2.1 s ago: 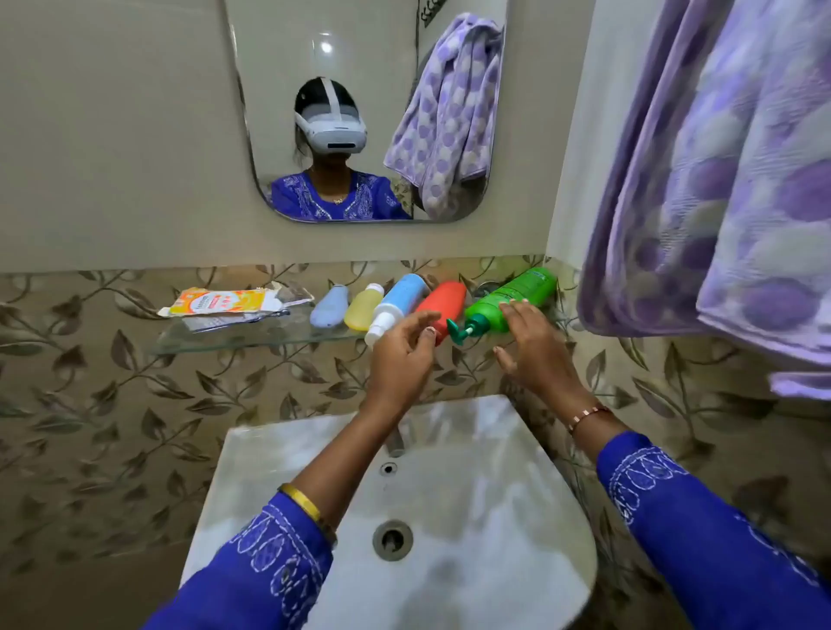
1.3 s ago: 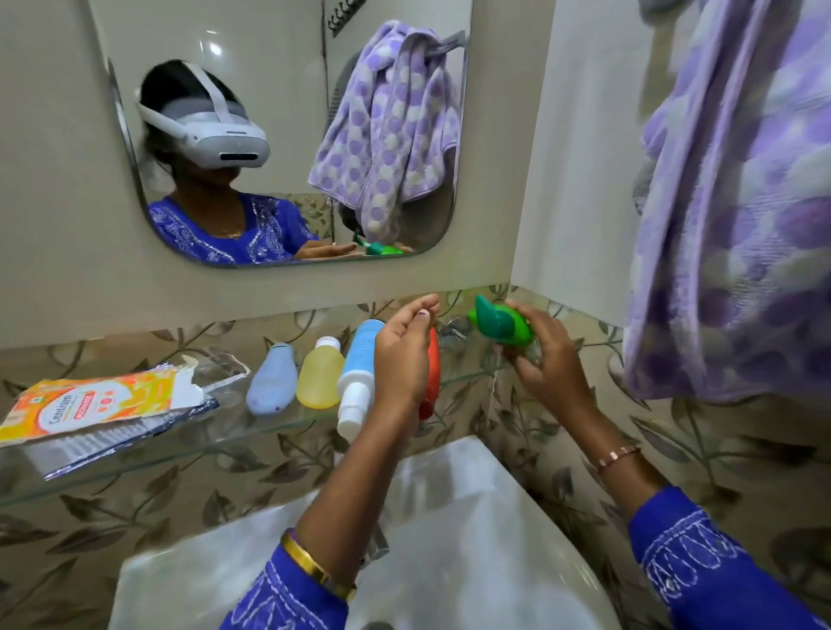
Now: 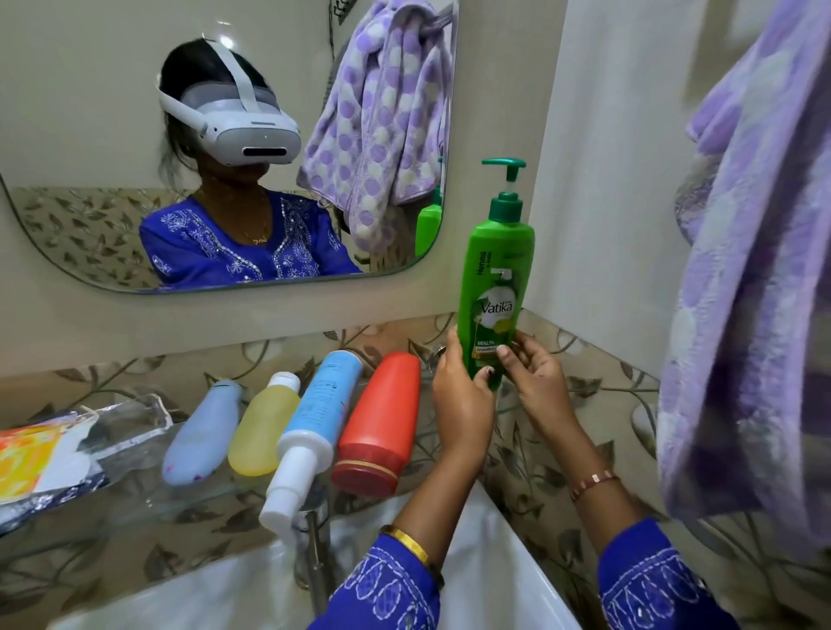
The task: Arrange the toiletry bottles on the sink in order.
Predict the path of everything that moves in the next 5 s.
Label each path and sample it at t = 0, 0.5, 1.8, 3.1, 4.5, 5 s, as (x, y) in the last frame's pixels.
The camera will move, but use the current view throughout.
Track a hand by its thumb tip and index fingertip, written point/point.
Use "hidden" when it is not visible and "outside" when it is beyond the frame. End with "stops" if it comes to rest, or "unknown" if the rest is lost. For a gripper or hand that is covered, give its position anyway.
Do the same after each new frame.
red shampoo bottle: (380, 423) (380, 423) (419, 324) stops
light blue bottle with white pump: (316, 426) (316, 426) (316, 426) (310, 424) (352, 351) (330, 366)
left hand: (484, 369)/(454, 321) (448, 369)/(464, 336) (415, 378)/(392, 341) (255, 397)/(275, 363) (343, 398)/(326, 354) (301, 434)/(287, 389)
right hand: (498, 349)/(499, 326) (426, 436)/(448, 374) (427, 365)/(429, 334) (322, 479)/(296, 402) (367, 411)/(380, 373) (362, 447)/(371, 421)

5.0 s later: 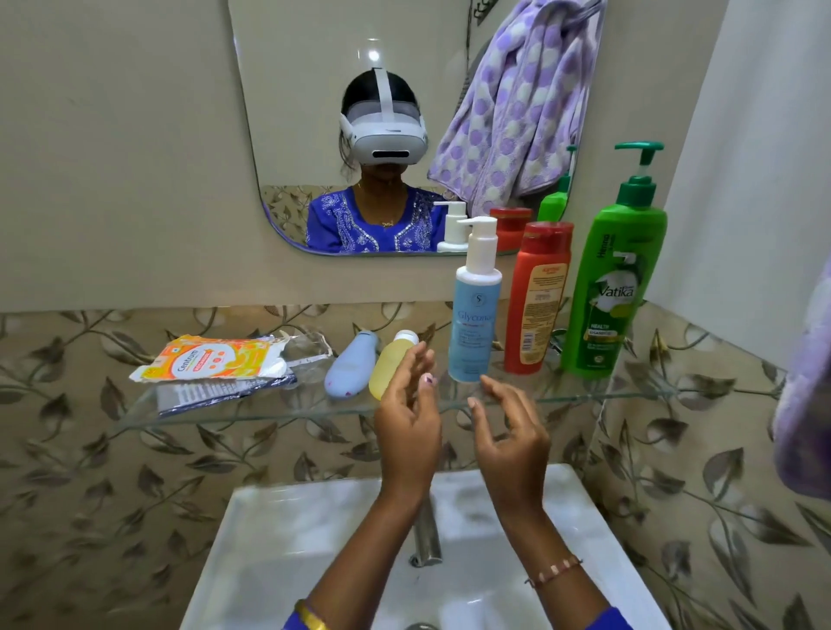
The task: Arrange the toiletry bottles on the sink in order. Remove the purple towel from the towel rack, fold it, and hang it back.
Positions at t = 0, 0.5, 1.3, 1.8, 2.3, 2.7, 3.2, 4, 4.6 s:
small yellow bottle: (391, 364) (391, 364) (418, 335) (418, 324) (423, 330) stops
small gray-blue bottle: (352, 365) (352, 365) (352, 365) (355, 354) (372, 343) (377, 340) (373, 339) (299, 373) (299, 373)
left hand: (426, 375)/(419, 336) (345, 390)/(364, 354) (344, 397)/(349, 358) (343, 402)/(349, 362) (337, 358)/(337, 327) (359, 369)/(365, 336) (358, 378)/(355, 337) (426, 372)/(430, 311) unknown
right hand: (473, 398)/(483, 378) (377, 415)/(381, 362) (422, 309)/(429, 275) (413, 332)/(411, 311) (369, 360)/(387, 349) (386, 361)/(387, 340) (390, 375)/(401, 349) (485, 388)/(503, 346) unknown

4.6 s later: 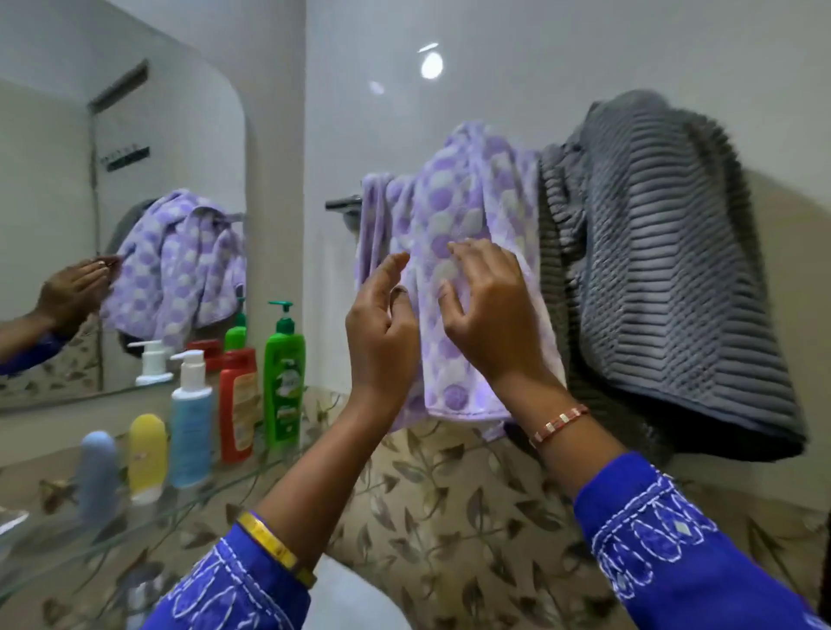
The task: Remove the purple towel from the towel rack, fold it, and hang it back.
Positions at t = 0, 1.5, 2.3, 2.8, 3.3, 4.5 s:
purple polka-dot towel: (454, 266) (457, 321) (481, 462) outside outside outside
left hand: (397, 293)/(410, 255) (422, 226)/(424, 229) (439, 348)/(461, 365) unknown
right hand: (449, 277)/(454, 250) (424, 186)/(478, 152) (498, 383)/(523, 351) unknown

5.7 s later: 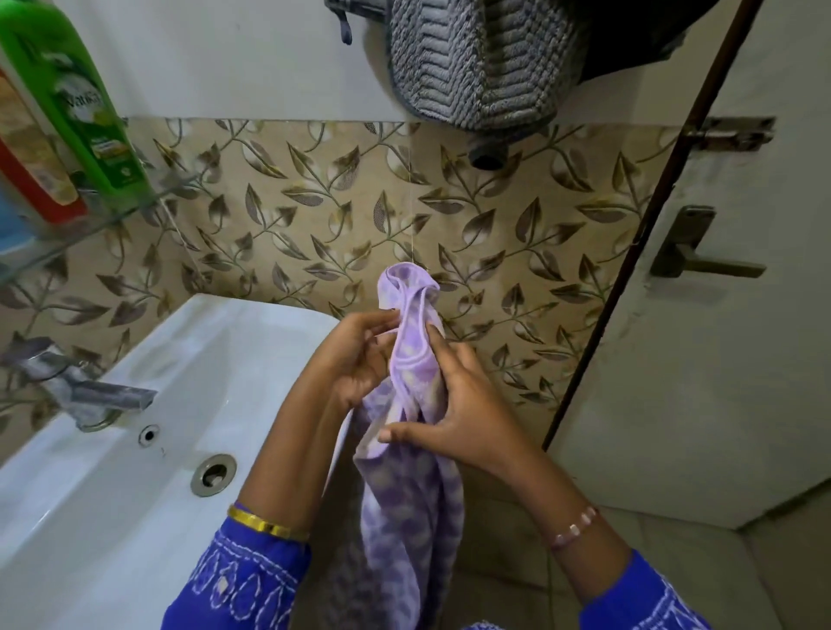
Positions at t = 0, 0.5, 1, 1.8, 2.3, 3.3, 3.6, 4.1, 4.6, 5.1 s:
purple polka-dot towel: (409, 442) (442, 424) (455, 470) (431, 445) (455, 467) (444, 457) (438, 462) (433, 442) (420, 391) (484, 355)
left hand: (401, 319)/(422, 322) (421, 359)/(432, 324) (413, 368)/(415, 379) (438, 360)/(434, 336) (440, 368)/(436, 390) (425, 358)/(437, 367) (456, 359)/(448, 346) (414, 331)/(423, 323) (345, 284)/(349, 275) (343, 239)/(342, 235)
right hand: (376, 425)/(427, 313) (456, 333)/(450, 330) (482, 359)/(481, 358) (444, 341)/(436, 377) (491, 340)/(472, 357) (460, 358)/(460, 358) (447, 359)/(437, 355) (455, 376)/(455, 345) (533, 355)/(516, 339) (606, 234)/(611, 226)

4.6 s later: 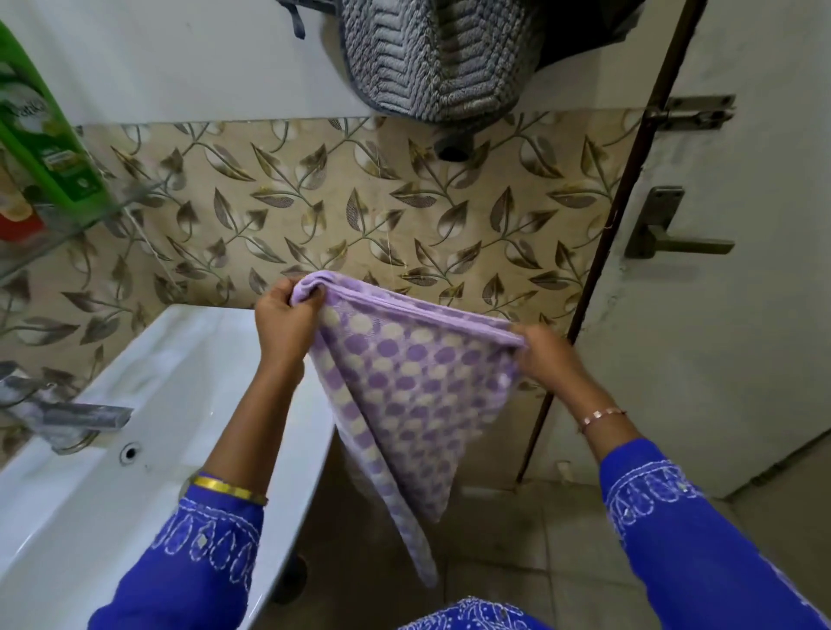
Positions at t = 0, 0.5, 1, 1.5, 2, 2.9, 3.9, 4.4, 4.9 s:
purple polka-dot towel: (403, 390) (462, 350) (484, 330) (492, 345) (457, 332) (386, 309) (274, 70) outside outside
left hand: (318, 287)/(322, 278) (313, 241)/(312, 237) (376, 220)/(383, 210) (368, 191)/(367, 207) (480, 170)/(464, 155) (309, 148)/(315, 137) outside outside unknown
right hand: (513, 346)/(496, 331) (575, 221)/(580, 213) (607, 189)/(614, 173) (608, 163)/(614, 177) (460, 134)/(493, 123) (406, 192)/(421, 175) (298, 131)/outside outside outside

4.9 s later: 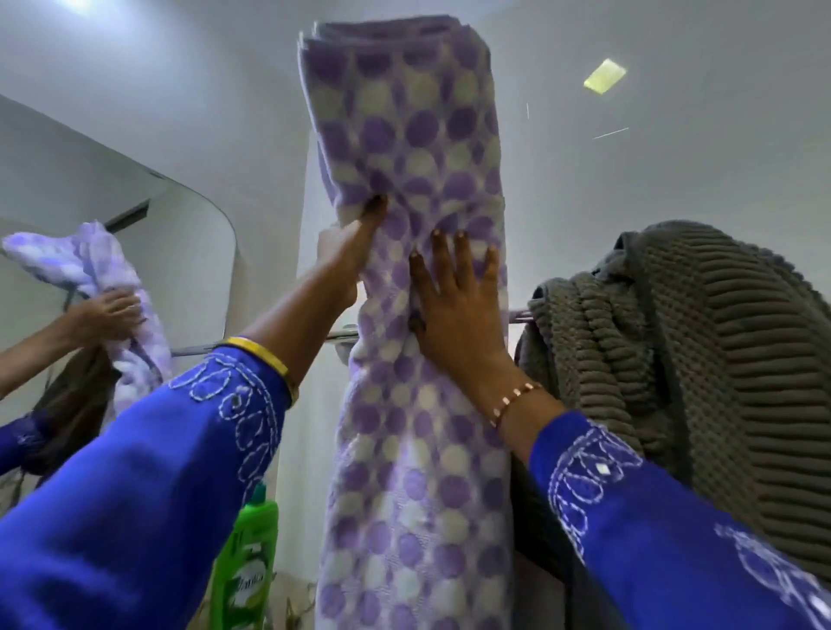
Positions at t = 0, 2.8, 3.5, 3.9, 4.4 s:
purple polka-dot towel: (415, 351) (427, 443) (422, 455) (424, 465) (437, 472)
left hand: (393, 189)/(386, 218) (430, 290)/(427, 305) (435, 302)/(435, 295) (439, 297)/(436, 299) (457, 339)/(423, 300)
right hand: (420, 319)/(426, 262) (470, 271)/(473, 284) (479, 340)/(468, 348) (466, 427)/(470, 455) (473, 338)/(487, 369)

